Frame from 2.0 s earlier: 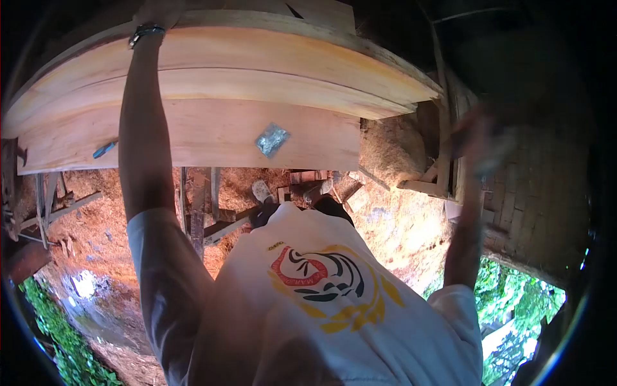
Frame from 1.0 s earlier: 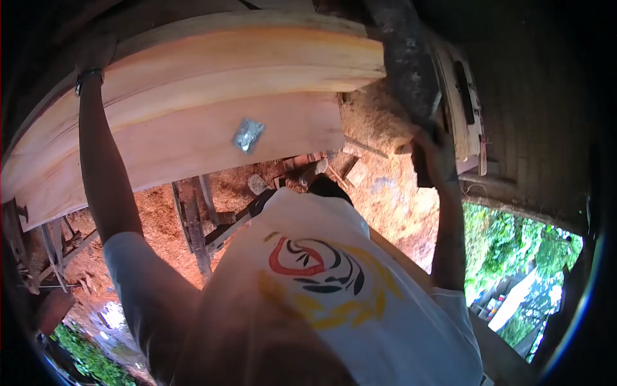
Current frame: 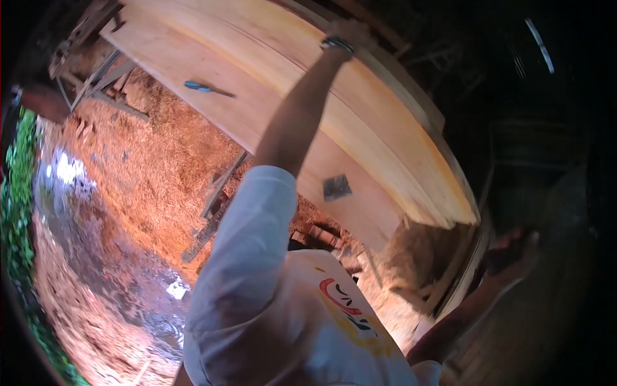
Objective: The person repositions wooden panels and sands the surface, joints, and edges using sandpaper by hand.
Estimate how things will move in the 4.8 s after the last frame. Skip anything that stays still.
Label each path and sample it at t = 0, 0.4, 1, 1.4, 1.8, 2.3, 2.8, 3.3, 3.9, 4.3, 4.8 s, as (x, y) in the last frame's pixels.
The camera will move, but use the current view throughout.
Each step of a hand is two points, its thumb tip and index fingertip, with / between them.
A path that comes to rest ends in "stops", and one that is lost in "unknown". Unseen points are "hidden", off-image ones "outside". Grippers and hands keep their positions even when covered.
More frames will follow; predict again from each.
dark wooden club mallet: (551, 220) hidden outside outside outside outside hidden outside (573, 134) (502, 133) (477, 193)
left hand: (368, 38)/(360, 35) (369, 37)/(363, 37) (366, 39)/(364, 39) (368, 41)/(366, 41) (365, 38)/(363, 40) (368, 41)/(366, 43) (368, 36)/(362, 39) (370, 38)/(362, 36) outside outside outside

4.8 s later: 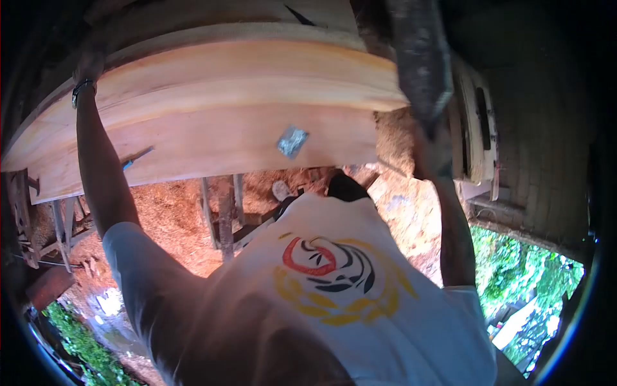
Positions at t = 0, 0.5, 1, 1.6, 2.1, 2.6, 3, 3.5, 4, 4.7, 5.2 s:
dark wooden club mallet: (422, 68) (518, 133) (453, 46) (33, 81) hidden (41, 106) outside (417, 190) (435, 158) (423, 162) (432, 146)
left hand: (104, 45)/(96, 48) (93, 58)/(88, 57) (144, 37)/(135, 41) (145, 32)/(142, 33) (150, 33)/(148, 33) (153, 27)/(145, 31) (148, 32)/(141, 36) (136, 33)/(133, 43) (416, 71)/(412, 49) (376, 74)/(379, 49) (416, 81)/(403, 54)
right hand: (411, 121)/(426, 109) (516, 138)/(508, 146) (465, 128)/(456, 130) (50, 78)/(60, 58) unknown

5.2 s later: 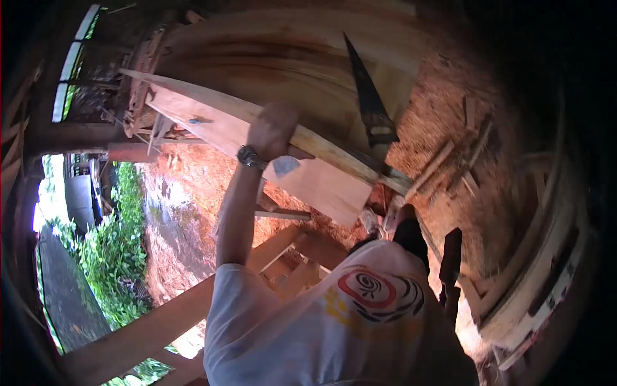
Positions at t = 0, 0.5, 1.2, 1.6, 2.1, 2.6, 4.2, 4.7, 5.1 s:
dark wooden club mallet: (450, 261) (452, 232) (484, 160) (448, 107) (423, 103) (425, 102) (461, 172) (282, 23) (323, 65)
left hand: (311, 156)/(294, 120) (304, 139)/(290, 117) (367, 151)/(317, 145) (370, 150)/(329, 153) (361, 180)/(347, 173) (340, 174)/(344, 162) (256, 246)/(258, 244) (232, 219)/(234, 217) (222, 177)/(220, 173)
right hand: (445, 276)/(447, 281) (455, 239)/(457, 245) (496, 174)/(498, 181) (460, 142)/(465, 149) (438, 141)/(446, 147) (439, 137)/(447, 145) (367, 236)/(403, 232) (262, 72)/(274, 41) (313, 85)/(316, 66)

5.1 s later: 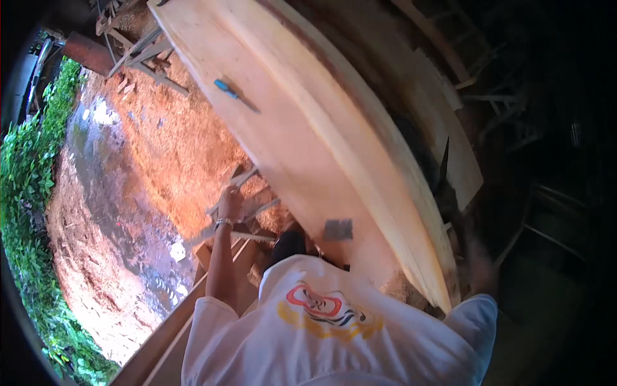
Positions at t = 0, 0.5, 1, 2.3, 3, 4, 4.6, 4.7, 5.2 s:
dark wooden club mallet: (419, 154) (408, 130) stops
blue-handled chisel: (234, 94) (234, 94) (270, 149) (322, 257) (375, 290) (467, 229) (469, 187) (462, 185) (473, 187)
square metal scraper: (337, 230) (337, 230) (337, 230) hidden (405, 313) (486, 292) (521, 199) (524, 183) (526, 112)
left hand: (234, 195)/(233, 187) (236, 91)/(233, 103) (269, 128)/(267, 133) (308, 256)/(299, 255) (358, 289)/(355, 283) (459, 228)/(454, 224) (458, 195)/(454, 189) (452, 195)/(447, 191) (463, 178)/(457, 182)
right hand: (426, 194)/(434, 174) (432, 168)/(434, 163) (377, 265)/(381, 264) (352, 237)/(363, 232) (411, 315)/(410, 310) (491, 294)/(491, 291) (519, 216)/(520, 211) (525, 196)/(523, 192) (528, 109)/(523, 107)

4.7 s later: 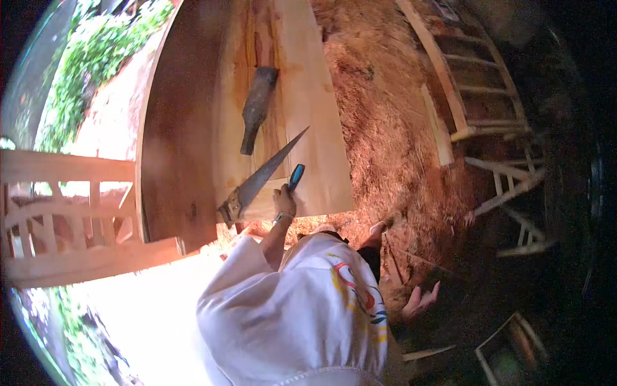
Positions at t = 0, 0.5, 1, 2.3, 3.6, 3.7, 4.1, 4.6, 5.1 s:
blue-handled chisel: (294, 180) (292, 185) (319, 141) outside outside outside outside outside outside
square metal scraper: (424, 246) (494, 156) (463, 87) outside outside outside outside outside outside
left hand: (289, 193)/(286, 185) (304, 177)/(292, 177) (326, 127)/(321, 125) outside outside outside outside outside outside
right hand: (431, 282)/(436, 276) (500, 149)/(492, 145) (465, 73)/(459, 73) outside outside outside outside outside outside

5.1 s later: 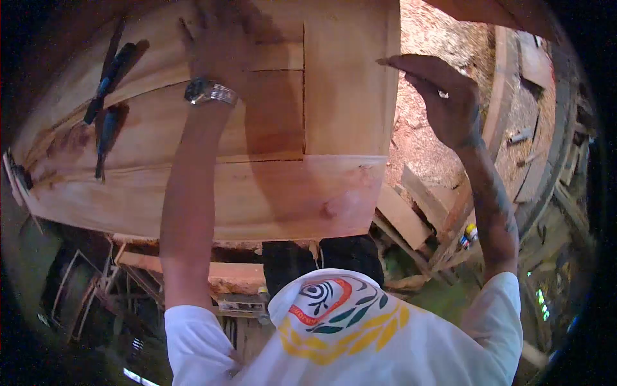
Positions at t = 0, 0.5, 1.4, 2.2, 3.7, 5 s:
square metal scraper: (405, 70) (324, 53) (317, 93) (373, 202) (343, 119) (336, 135)
left hand: (251, 31)/(235, 5) (221, 46)/(202, 17) (214, 45)/(195, 21) (216, 45)/(204, 21) (209, 46)/(187, 23) (208, 45)/(185, 22)
right hand: (408, 77)/(392, 64) (338, 84)/(311, 83) (326, 102)/(303, 93) (368, 229)/(353, 219) (343, 144)/(317, 130) (337, 165)/(316, 154)

